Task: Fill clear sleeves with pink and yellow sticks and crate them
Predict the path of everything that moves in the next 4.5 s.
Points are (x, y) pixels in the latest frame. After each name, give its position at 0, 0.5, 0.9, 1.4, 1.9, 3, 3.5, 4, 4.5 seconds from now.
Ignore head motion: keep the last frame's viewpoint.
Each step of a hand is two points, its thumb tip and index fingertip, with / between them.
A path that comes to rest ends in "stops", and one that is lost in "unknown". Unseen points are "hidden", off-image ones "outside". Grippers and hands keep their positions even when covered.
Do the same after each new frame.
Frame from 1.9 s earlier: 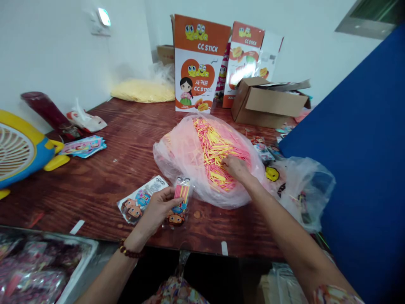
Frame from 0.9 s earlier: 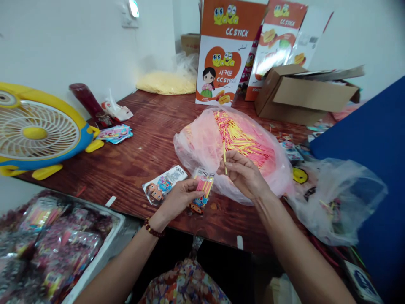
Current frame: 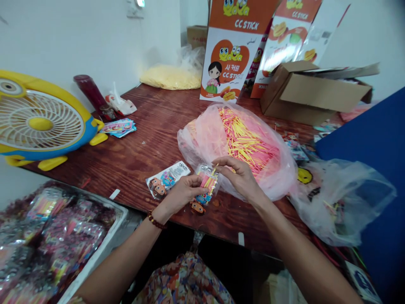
clear sleeve with cartoon print: (204, 188) (203, 189) (185, 184) (204, 186) (199, 188) stops
left hand: (212, 191)/(211, 187) (211, 190)/(209, 188) (192, 180)/(189, 181) (200, 183)/(201, 169) (187, 176)/(184, 162) (176, 171)/(173, 164) (176, 170)/(174, 166) (176, 170)/(174, 166) (174, 167)/(175, 168)
right hand: (217, 168)/(213, 164) (212, 174)/(210, 176) (225, 162)/(224, 160) (252, 162)/(250, 163) (241, 162)/(243, 158) (246, 164)/(244, 163) (241, 158)/(238, 159) (250, 153)/(249, 155) (249, 155)/(248, 159)

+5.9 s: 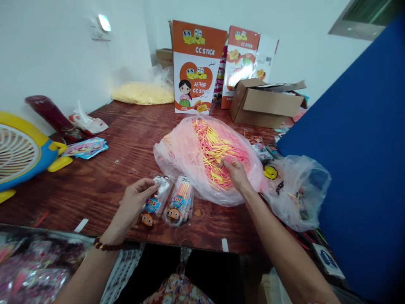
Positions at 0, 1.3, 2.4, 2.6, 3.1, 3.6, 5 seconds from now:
clear sleeve with cartoon print: (154, 202) (174, 204) (172, 201) (172, 199) (173, 200) stops
bunch of pink sticks: (228, 161) (189, 171) (173, 193) (174, 192) (174, 191) (176, 192) (178, 194)
left hand: (163, 186)/(158, 187) (170, 198)/(172, 205) (167, 188)/(172, 190) (169, 189)/(173, 188) (177, 196)/(178, 194) (177, 198)/(177, 197) (180, 200)/(181, 197)
right hand: (223, 159)/(222, 161) (183, 164)/(184, 164) (178, 188)/(181, 191) (179, 185)/(183, 188) (177, 185)/(181, 185) (182, 179)/(181, 180) (185, 175)/(185, 177)

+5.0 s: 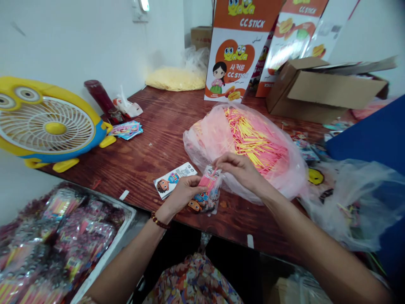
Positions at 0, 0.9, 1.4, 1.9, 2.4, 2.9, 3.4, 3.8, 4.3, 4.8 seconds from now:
clear sleeve with cartoon print: hidden hidden hidden hidden hidden hidden (176, 178) (175, 177) (174, 177) (187, 179)
bunch of yellow sticks: hidden hidden hidden hidden (262, 158) (260, 153) (262, 157) (264, 161) (261, 160) (253, 153)
left hand: (211, 189)/(210, 186) (210, 182)/(204, 167) (206, 182)/(201, 168) (178, 172)/(174, 165) (182, 173)/(178, 167) (182, 170)/(178, 168) (181, 168)/(178, 169) (179, 165)/(177, 167) (181, 164)/(178, 167) (193, 167)/(193, 172)
right hand: (220, 165)/(220, 167) (260, 165)/(259, 168) (251, 156)/(252, 154) (258, 158)/(259, 161) (257, 162)/(259, 162) (258, 156)/(255, 158) (247, 156)/(249, 156) (258, 159)/(258, 160) (256, 161)/(253, 162) (254, 150)/(251, 148)

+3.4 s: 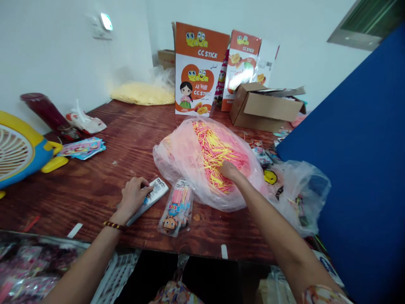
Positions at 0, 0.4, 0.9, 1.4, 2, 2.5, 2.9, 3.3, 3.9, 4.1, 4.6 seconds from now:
clear sleeve with cartoon print: (146, 198) (143, 197) (141, 197) (153, 199) (162, 206) (169, 200) (167, 197) (160, 191) (163, 191) (164, 193) (173, 204)
bunch of yellow sticks: (227, 165) (229, 169) (226, 169) (212, 165) (183, 171) (173, 182) (168, 184) (163, 181) (164, 183) (166, 184) (174, 189)
single yellow stick: hidden hidden hidden hidden hidden hidden hidden (190, 154) (185, 176) (186, 177) (193, 185)
left hand: (151, 186)/(148, 187) (147, 183)/(146, 186) (149, 182)/(146, 185) (158, 185)/(160, 190) (168, 190)/(170, 195) (171, 188)/(172, 188) (168, 185)/(170, 181) (154, 181)/(158, 177) (162, 185)/(166, 179) (170, 192)/(172, 188) (180, 200)/(179, 193)
right hand: (216, 165)/(219, 165) (224, 168)/(225, 169) (221, 170)/(220, 171) (212, 162)/(211, 161) (181, 169)/(177, 168) (174, 170)/(167, 173) (166, 166)/(160, 169) (192, 148)/(185, 149) (170, 178)/(173, 184) (172, 180)/(177, 184) (178, 189)/(189, 194)

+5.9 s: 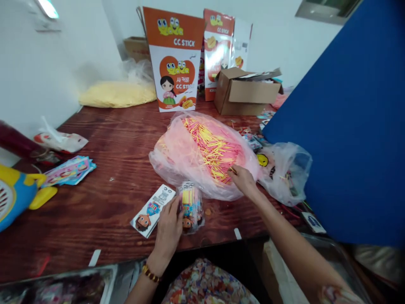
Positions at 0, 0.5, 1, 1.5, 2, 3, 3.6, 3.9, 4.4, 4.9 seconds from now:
clear sleeve with cartoon print: (188, 207) (200, 208) stops
clear sleeve with cartoon print: hidden hidden (157, 206) (153, 208) (158, 199) (202, 188) (206, 189) (210, 183) stops
bunch of pink and yellow sticks: hidden hidden hidden hidden (224, 161) (227, 156) (231, 150) (234, 147) (236, 149) (232, 152)
left hand: (180, 209)/(180, 196) (157, 200)/(153, 194) (159, 196)/(154, 197) (156, 192)/(154, 194) (159, 185)/(152, 186) (208, 173)/(202, 178) (216, 171)/(210, 179) (215, 171)/(212, 180) (216, 170)/(214, 177) (217, 168)/(216, 175)
right hand: (230, 172)/(228, 175) (228, 162)/(226, 160) (229, 159)/(225, 160) (228, 159)/(229, 162) (223, 162)/(222, 162) (226, 154)/(222, 154) (216, 166)/(216, 166) (230, 147)/(227, 147) (236, 144)/(233, 144) (230, 149)/(228, 149)

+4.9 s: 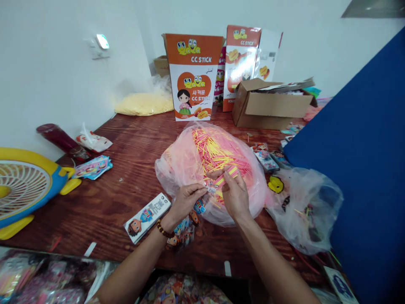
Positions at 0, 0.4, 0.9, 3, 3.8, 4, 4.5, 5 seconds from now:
clear sleeve with cartoon print: (200, 203) (205, 198) (203, 194) (203, 206) (200, 208) (199, 209) (176, 208) (178, 219)
bunch of pink and yellow sticks: (225, 176) (216, 180) (206, 189) (206, 201) (202, 202) (201, 203) (176, 198) (179, 210)
left hand: (208, 190)/(208, 197) (211, 187)/(211, 189) (204, 183)/(207, 181) (205, 208)/(202, 213) (204, 208)/(201, 213) (204, 209)/(203, 212) (177, 207)/(177, 202) (177, 215)/(173, 202)
right hand: (224, 172)/(222, 171) (216, 177)/(212, 166) (215, 183)/(215, 188) (210, 189)/(216, 195) (206, 194)/(206, 196) (206, 194)/(207, 196) (224, 169)/(225, 168) unknown

